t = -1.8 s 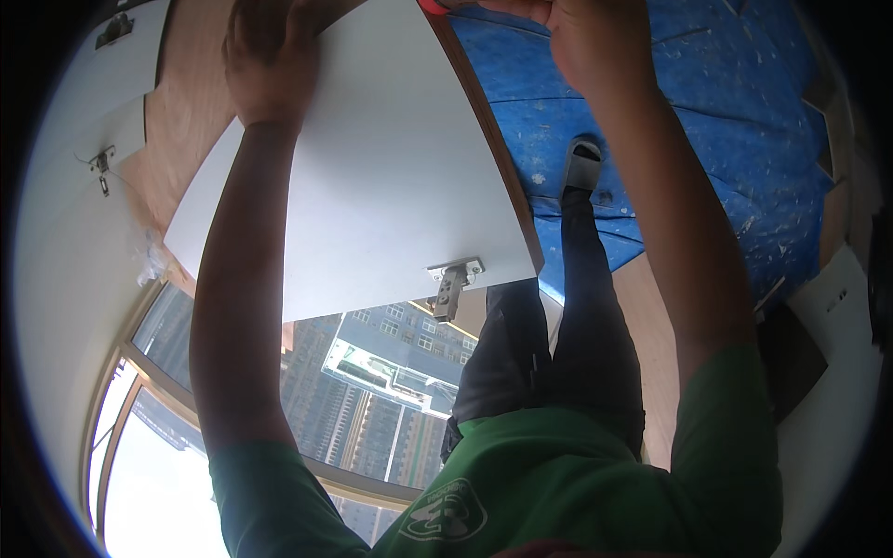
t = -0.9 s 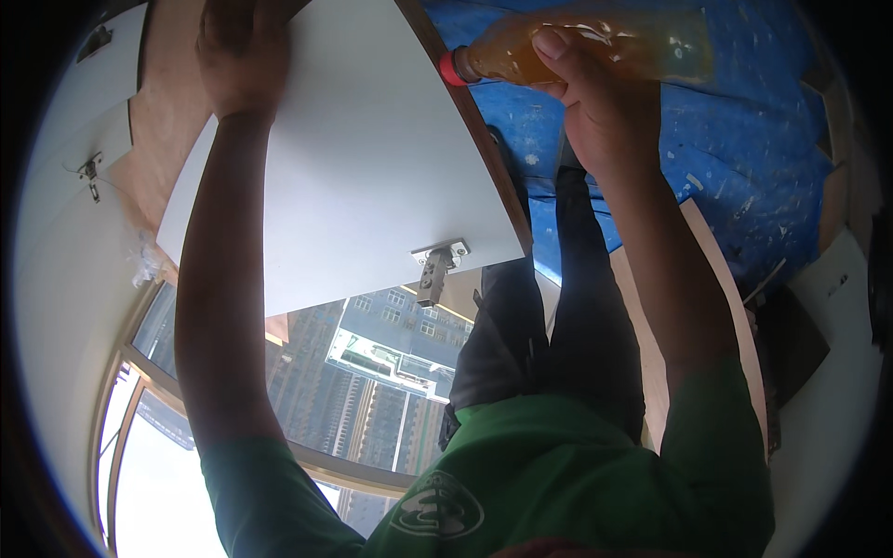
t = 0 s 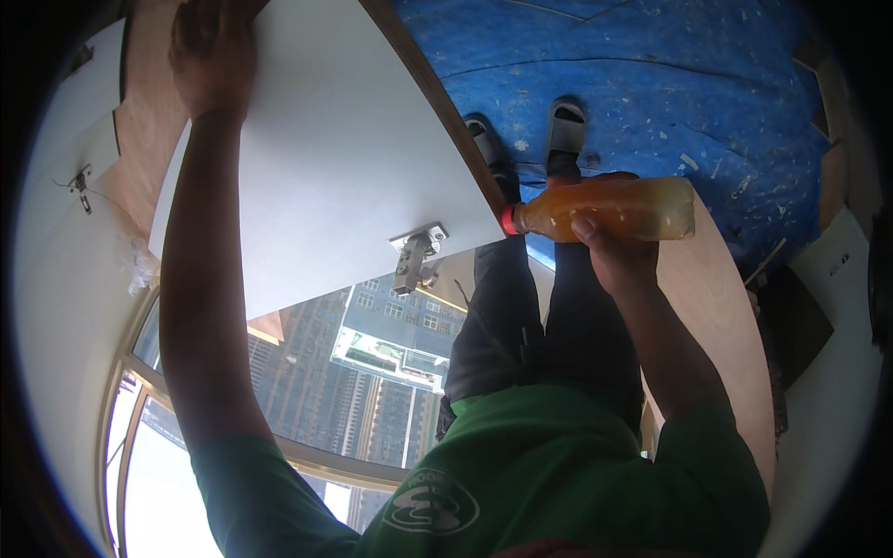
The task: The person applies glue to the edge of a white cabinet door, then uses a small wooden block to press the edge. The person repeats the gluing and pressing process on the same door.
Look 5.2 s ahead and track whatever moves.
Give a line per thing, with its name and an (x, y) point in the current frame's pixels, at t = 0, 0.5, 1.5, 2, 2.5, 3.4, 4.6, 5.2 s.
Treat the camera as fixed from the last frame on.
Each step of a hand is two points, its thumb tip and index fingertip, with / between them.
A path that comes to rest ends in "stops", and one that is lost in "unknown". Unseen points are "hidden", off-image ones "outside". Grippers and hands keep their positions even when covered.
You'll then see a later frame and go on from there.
amber glue bottle with red cap: (603, 211) (604, 184) (614, 205) (603, 237) (604, 236) (620, 267) (727, 399) (706, 238)
left hand: outside outside outside outside outside outside (647, 337)/(722, 296) (659, 302)/(628, 217)
right hand: (574, 217)/(580, 174) (575, 193)/(583, 155) (618, 200)/(596, 181) (582, 246)/(595, 205) (575, 243)/(586, 200) (611, 249)/(598, 223) (748, 259)/(688, 335) (761, 323)/(718, 204)

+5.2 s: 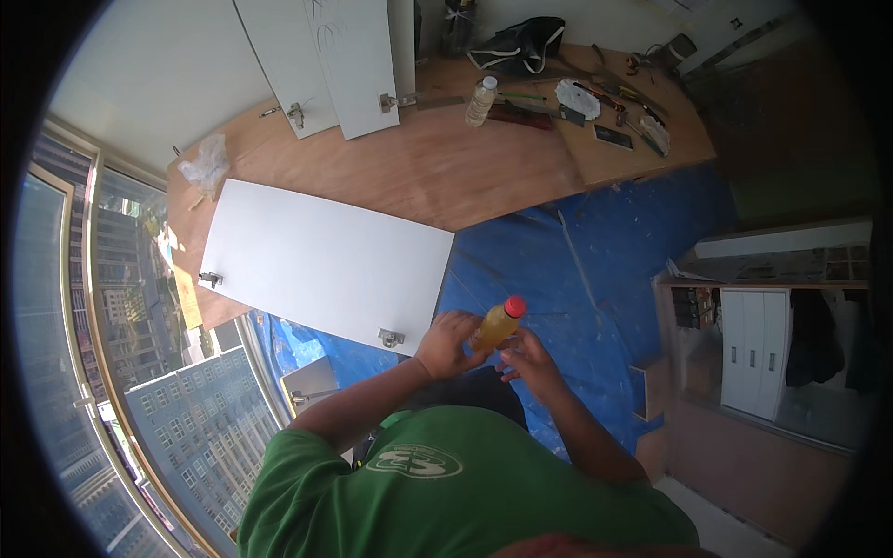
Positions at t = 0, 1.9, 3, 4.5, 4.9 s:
white cabinet door with hinges and wood-grain back: (324, 265) (324, 265) (326, 196) (320, 188) (331, 189)
amber glue bottle with red cap: (497, 325) (584, 127) stops
left hand: (484, 351)/(484, 321) (334, 349)/(345, 355) (319, 169)/(325, 195) (319, 150)/(300, 171) (330, 144)/(300, 133)
right hand: (508, 341)/(503, 337) (591, 259)/(591, 259) (593, 278)/(592, 276) (604, 280)/(608, 289) (549, 214)/(549, 215)

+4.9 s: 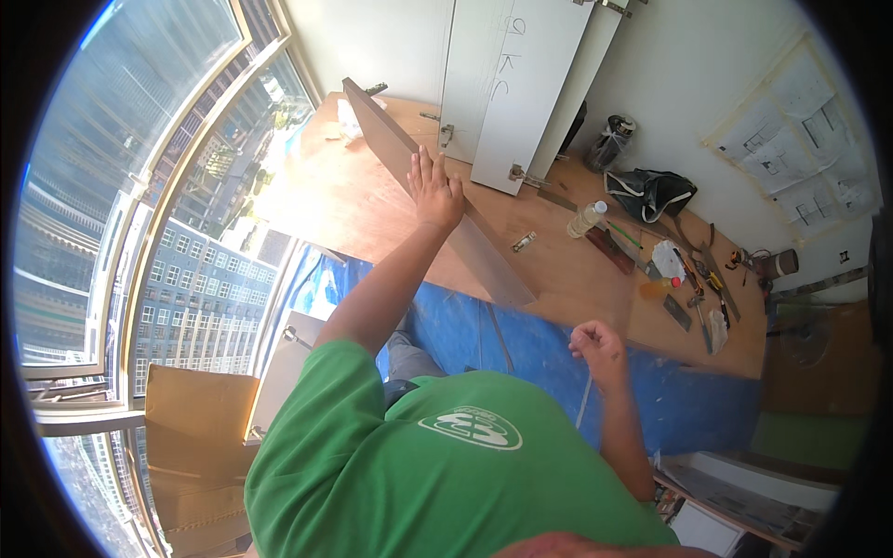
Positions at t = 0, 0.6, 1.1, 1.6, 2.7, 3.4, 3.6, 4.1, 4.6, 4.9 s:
white cabinet door with hinges and wood-grain back: (435, 209) (423, 174) (409, 170) (367, 43) (427, 192) (419, 203) (417, 197) (431, 230) (423, 256) (424, 264)
small shiny metal piece: (523, 241) (415, 254) hidden hidden hidden hidden hidden hidden hidden hidden
left hand: (454, 177)/(440, 154) (407, 258)/(410, 249) (336, 281)/(334, 292) (285, 121)/(310, 100) (348, 199)/(369, 174) (338, 206)/(358, 188) (344, 214)/(368, 198) (365, 255)/(391, 242) (368, 284)/(404, 269) (448, 264)/(465, 246)
right hand: (572, 334)/(572, 335) (412, 159)/(436, 145) (406, 159)/(420, 150) (417, 2)/outside (518, 174)/(505, 141) (510, 178)/(487, 155) (543, 229)/(510, 199) (518, 278)/(508, 275) (503, 319)/(485, 312) (500, 329)/(477, 323)

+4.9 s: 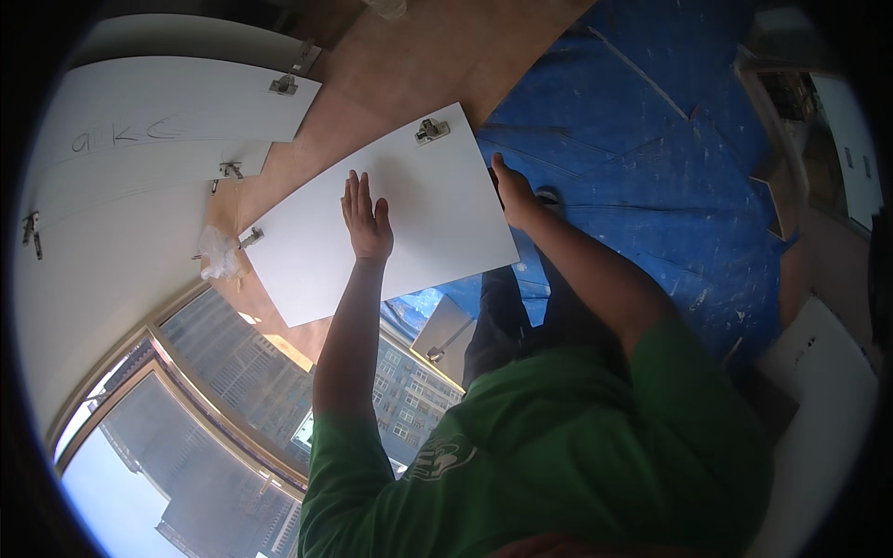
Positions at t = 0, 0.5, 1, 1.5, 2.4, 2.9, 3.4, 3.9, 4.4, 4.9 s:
white cabinet door with hinges and wood-grain back: (380, 220) (391, 231) (400, 233) (385, 238) stops
wooden block with dark sandpaper: outside outside outside outside outside outside outside (521, 55) (478, 238) (456, 190)
left hand: (380, 201)/(363, 173) (384, 152)/(358, 135) (382, 153)/(357, 134) (382, 157)/(355, 138) (395, 157)/(371, 140) (390, 164)/(363, 146) (394, 156)/(367, 138) (391, 154)/(364, 137) (400, 145)/(371, 130) unknown
right hand: (492, 154)/(476, 177) (488, 202)/(478, 218) (475, 170)/(461, 191) (504, 298)/(509, 304) (581, 196)/(591, 209) outside outside (592, 39)/(555, 56) (503, 237)/(522, 210) (475, 182)/(494, 157)

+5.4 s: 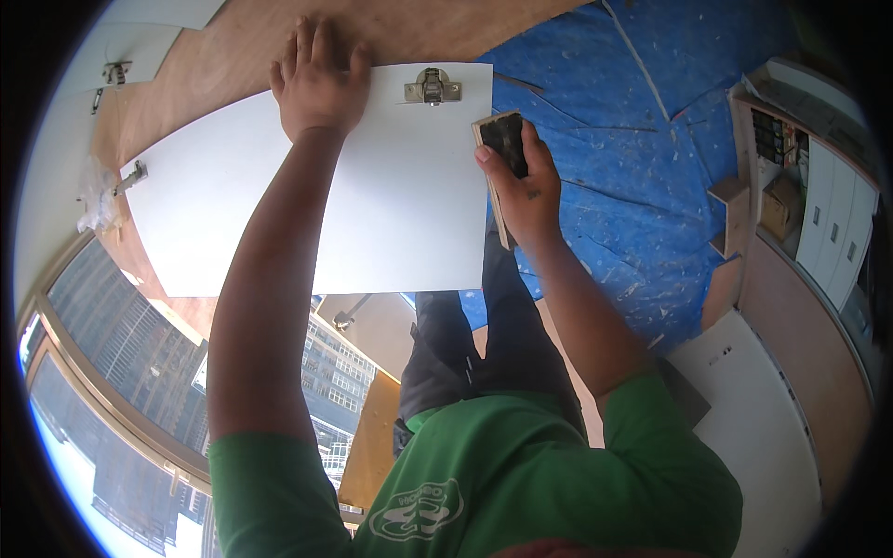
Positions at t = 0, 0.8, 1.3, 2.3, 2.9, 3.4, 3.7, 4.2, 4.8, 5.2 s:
wooden block with dark sandpaper: (504, 174) (501, 192) (500, 159) (501, 235) (492, 319) (495, 254) (496, 308) (508, 301) (496, 314) (500, 304)
left hand: (362, 47)/(323, 17) (362, 44)/(322, 14) (357, 40)/(316, 15) (348, 37)/(306, 10) (349, 34)/(310, 9) (340, 37)/(309, 13) (346, 35)/(310, 6) (328, 40)/(303, 8) (305, 44)/(314, 17) (346, 31)/(321, 10)
right hand: (479, 135)/(509, 113) (485, 163)/(499, 142) (485, 125)/(491, 118) (484, 208)/(494, 190) (485, 300)/(500, 268) (477, 221)/(477, 204) (476, 290)/(481, 262) (483, 291)/(480, 262) (489, 302)/(481, 269) (490, 279)/(483, 263)

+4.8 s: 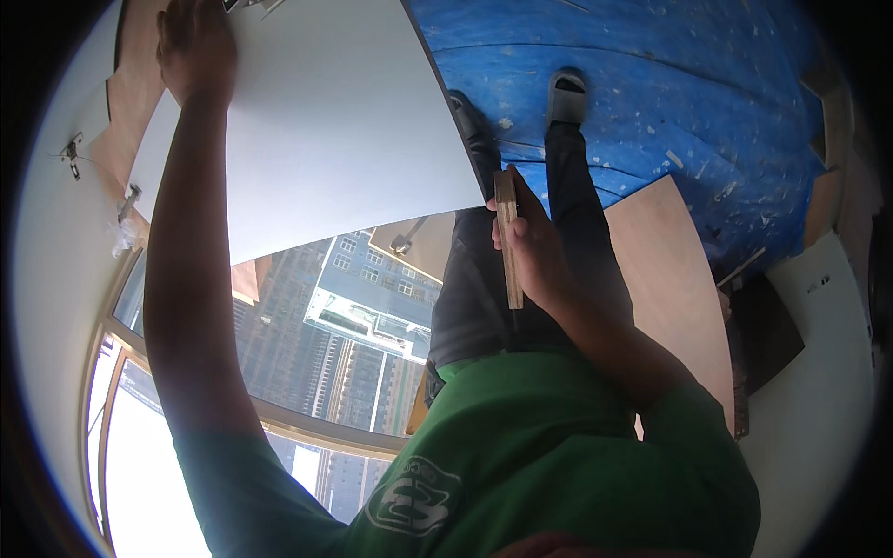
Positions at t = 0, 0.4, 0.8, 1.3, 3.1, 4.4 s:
wooden block with dark sandpaper: (508, 237) (519, 221) (512, 213) (506, 183) (501, 181) (490, 172)
left hand: (209, 13)/outside outside outside (215, 5)/outside outside (221, 4)/outside
right hand: (508, 218)/(506, 171) (512, 184)/(504, 163) (500, 169)/(494, 159) (485, 137)/(480, 128) (509, 136)/(487, 138) (469, 128)/(469, 102)

